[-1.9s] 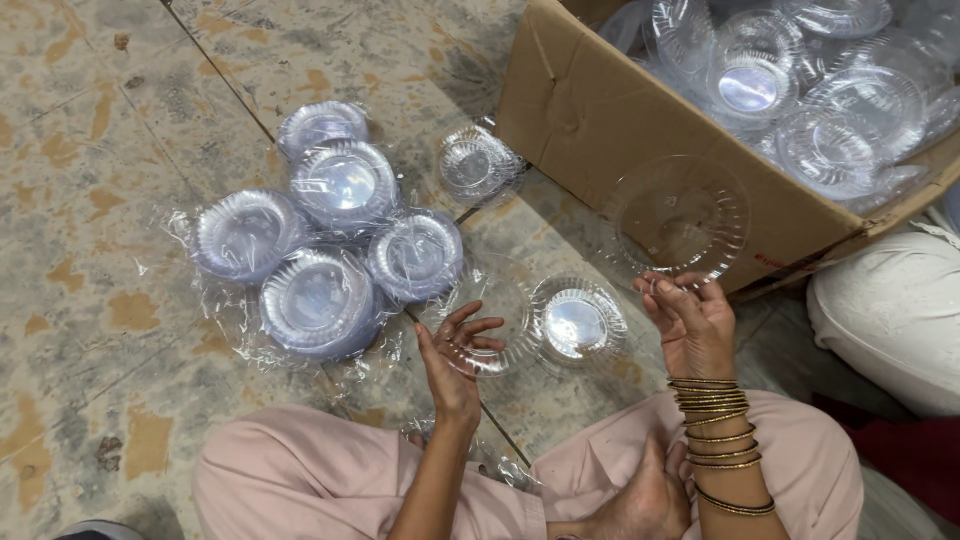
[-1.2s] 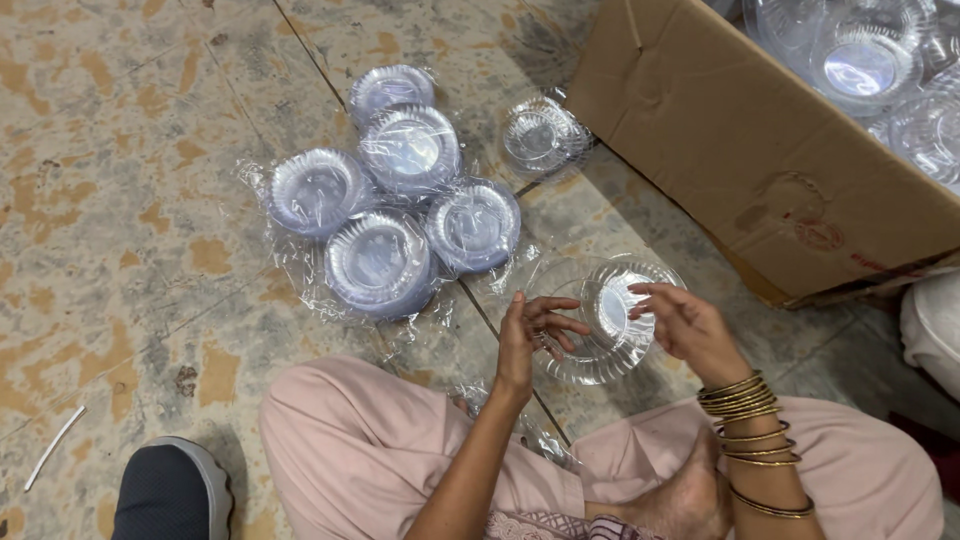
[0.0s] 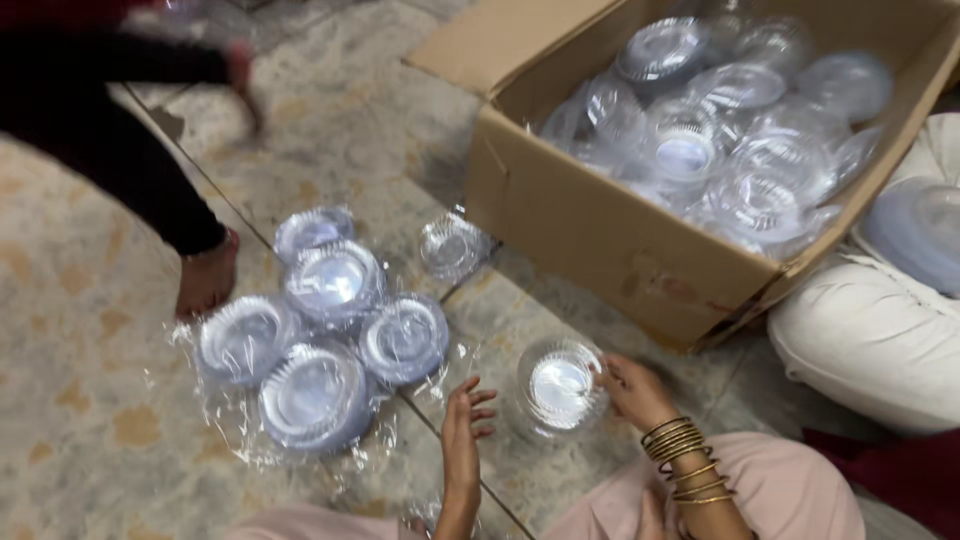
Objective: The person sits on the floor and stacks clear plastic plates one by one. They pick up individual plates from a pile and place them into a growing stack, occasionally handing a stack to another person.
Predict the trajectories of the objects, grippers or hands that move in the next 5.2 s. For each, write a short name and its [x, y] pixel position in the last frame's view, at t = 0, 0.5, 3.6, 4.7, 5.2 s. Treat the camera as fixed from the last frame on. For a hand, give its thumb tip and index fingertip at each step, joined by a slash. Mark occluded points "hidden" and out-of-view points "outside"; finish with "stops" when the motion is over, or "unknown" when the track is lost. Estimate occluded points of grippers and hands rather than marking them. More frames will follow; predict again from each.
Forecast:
stack of clear plastic plates: hidden hidden [639, 34] [483, 413] [488, 419]
left hand: [462, 388]/[477, 372] [527, 364]/[508, 357] [510, 378]/[514, 378] [410, 406]/[458, 377] [414, 401]/[465, 378]
right hand: [590, 370]/[588, 355] [580, 392]/[590, 363] [666, 5]/outside [526, 396]/[522, 370] [536, 401]/[540, 377]

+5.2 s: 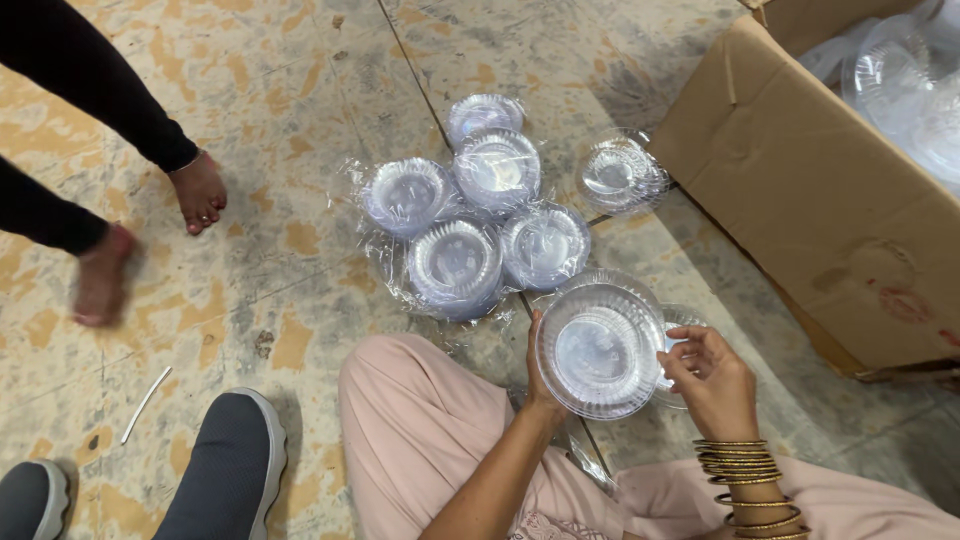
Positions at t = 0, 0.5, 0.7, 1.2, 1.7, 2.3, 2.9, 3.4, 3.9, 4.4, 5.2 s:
stack of clear plastic plates: [598, 351] [632, 393] [628, 381] [620, 363] [606, 359] [586, 344] [586, 343] [589, 343] [619, 358] [627, 357] [597, 353]
clear plastic plate: hidden hidden hidden [690, 305] [865, 285] [891, 298] [877, 304] [836, 312] [674, 360] hidden hidden
left hand: [536, 306]/[588, 305] [572, 323]/[625, 349] [569, 321]/[614, 338] [554, 320]/[594, 326] [544, 319]/[586, 322] [522, 315]/[565, 309] [522, 317]/[562, 309] [522, 318]/[566, 311] [546, 328]/[579, 321] [552, 327]/[588, 321] [535, 329]/[568, 322]
right hand: [657, 355]/[667, 334] [666, 371]/[687, 350] [681, 364]/[693, 364] [731, 359]/[734, 321] [801, 352]/[835, 325] [882, 338]/[905, 329] [949, 352]/[892, 321] [893, 347]/[859, 331] [720, 352]/[720, 346] [678, 361]/[695, 340] [796, 358]/[830, 342]

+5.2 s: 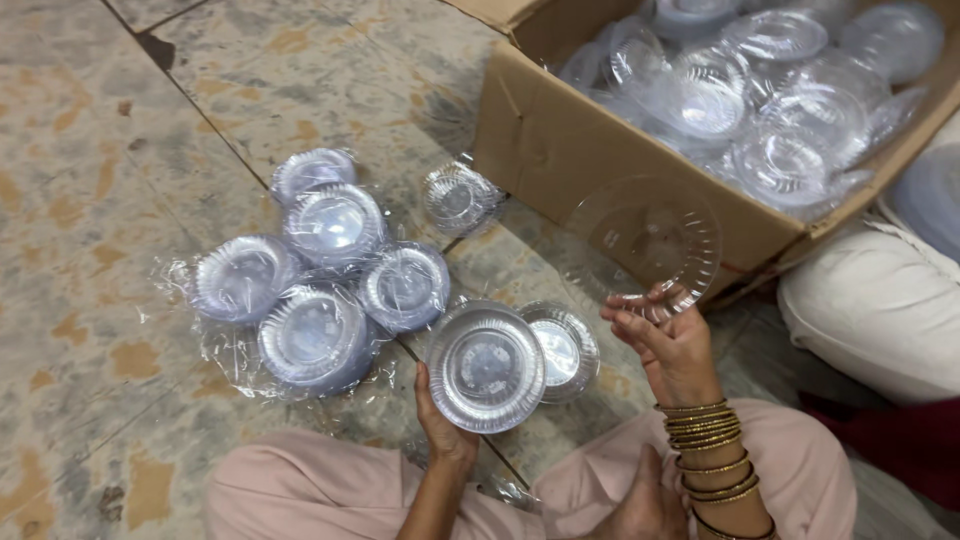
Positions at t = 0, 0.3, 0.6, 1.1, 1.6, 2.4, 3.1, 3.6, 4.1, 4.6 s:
stack of clear plastic plates: [485, 369] [484, 370] [483, 368] [502, 367] [501, 370] [492, 372] [482, 371] [496, 368] stops
clear plastic plate: [642, 247] [663, 245] [657, 243] [561, 348] hidden hidden hidden hidden hidden hidden
clear plastic plate: hidden hidden hidden hidden hidden [633, 237] [669, 234] [577, 346] hidden hidden
right hand: [630, 319]/[650, 297] [641, 314]/[663, 295] [661, 301]/[668, 289] [593, 335]/[603, 318] [557, 349]/[560, 335] [645, 308]/[662, 287] [659, 305]/[679, 283] [604, 340]/[618, 318] [556, 345]/[555, 329] [618, 315]/[627, 301]

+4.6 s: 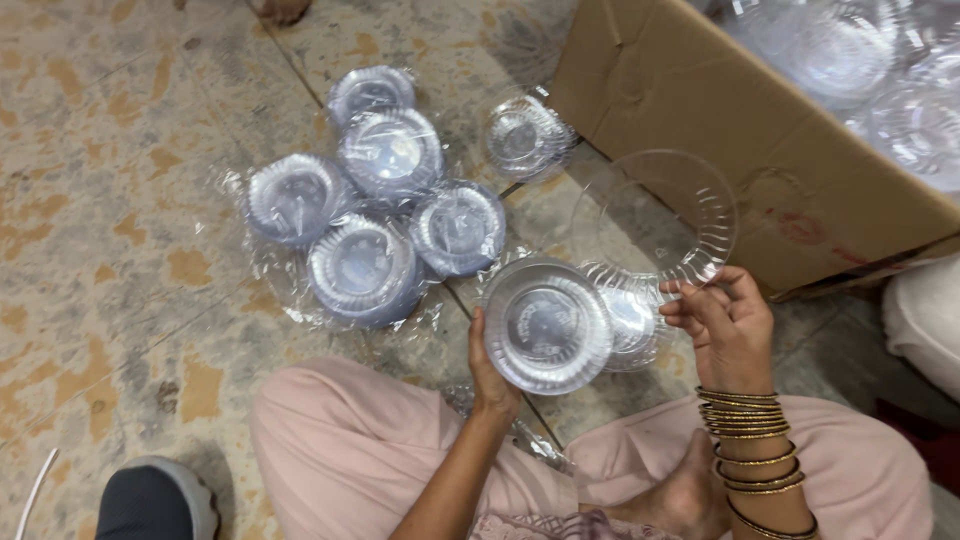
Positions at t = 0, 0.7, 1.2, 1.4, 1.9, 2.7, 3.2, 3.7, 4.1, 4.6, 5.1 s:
stack of clear plastic plates: [546, 327] [537, 330] [545, 319] [530, 307] [539, 305] [550, 316] [541, 316] [501, 300] [505, 306] [584, 354] [542, 374]
clear plastic plate: [654, 225] [762, 206] [633, 250] [548, 203] hidden hidden hidden hidden hidden hidden hidden
clear plastic plate: hidden hidden hidden hidden hidden [593, 264] [630, 227] [666, 243] [613, 313] hidden hidden
small bundle of clear plates in plastic wrap: [526, 137] [526, 137] [526, 137] [526, 137] [526, 137] [526, 137] [526, 137] [526, 137] [526, 137] [526, 137] [555, 149]
left hand: [473, 312]/[507, 297] [468, 314]/[499, 299] [481, 310]/[507, 296] [469, 309]/[492, 290] [483, 303]/[502, 290] [482, 302]/[513, 288] [492, 306]/[505, 297] [457, 310]/[463, 294] [461, 310]/[467, 295] [534, 148]/[481, 118] [559, 130]/[535, 137]
right hand: [692, 290]/[703, 276] [751, 278]/[759, 261] [657, 262]/[652, 251] [554, 188]/[550, 194] [568, 254]/[565, 239] [653, 276]/[670, 252] [673, 265]/[680, 246] [731, 263]/[729, 245] [653, 290]/[682, 260] [611, 348]/[595, 326] [562, 367]/[553, 341]

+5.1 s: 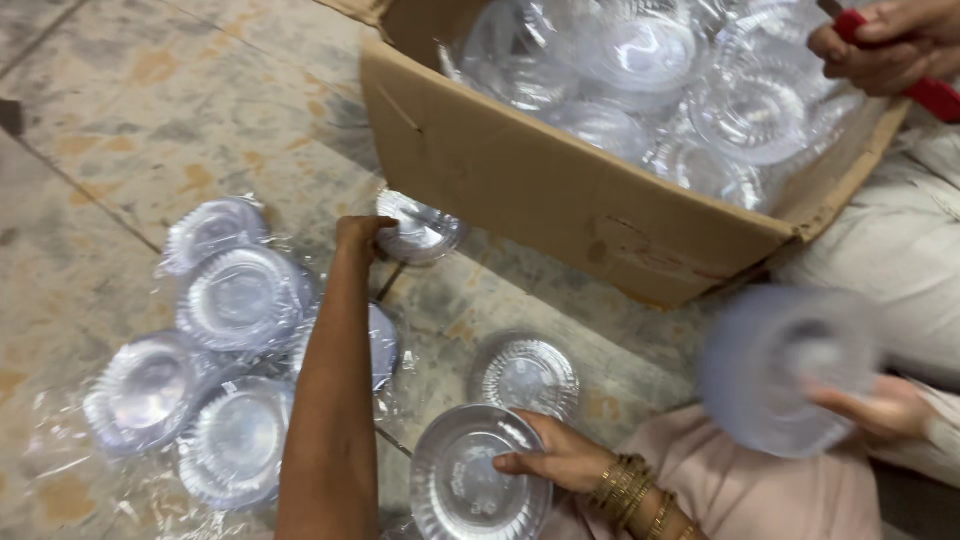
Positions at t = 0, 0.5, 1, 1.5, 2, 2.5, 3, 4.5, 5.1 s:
stack of clear plastic plates: [480, 474] [478, 490] [491, 478] [483, 483] [487, 481] [544, 384] [542, 389] [639, 367] hidden
small bundle of clear plates in plastic wrap: [418, 225] [312, 249] [645, 205] [728, 236] outside hidden hidden hidden hidden
thick stack of bluish clear plates: [787, 370] [787, 370] [787, 370] [787, 370] [787, 370] [787, 370] [787, 370] [628, 421] outside
left hand: [415, 205]/[397, 216] [276, 230]/[232, 209] [588, 164]/[568, 118] [674, 194]/[654, 161] [813, 129]/[739, 130] [462, 348]/[463, 318] [427, 416]/[441, 385] [600, 397]/[584, 369] [554, 514]/[532, 457]
right hand: [495, 463]/[484, 425] [482, 497]/[467, 448] [489, 500]/[473, 448] [482, 506]/[469, 446] [485, 484]/[471, 424] [576, 364]/[562, 330] [577, 359]/[568, 338] [629, 346]/[630, 315] [643, 489]/[648, 417]

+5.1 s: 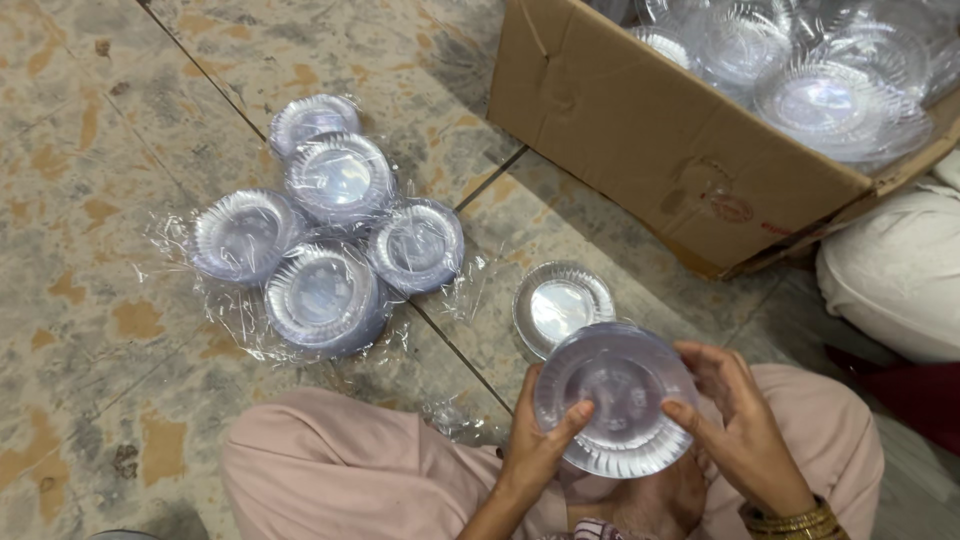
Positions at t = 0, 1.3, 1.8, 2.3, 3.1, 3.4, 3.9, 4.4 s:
thick stack of bluish clear plates: [615, 399] hidden hidden [462, 396] [512, 351] [512, 348] [515, 343] [514, 354]
left hand: [593, 402]/[574, 365] outside unknown

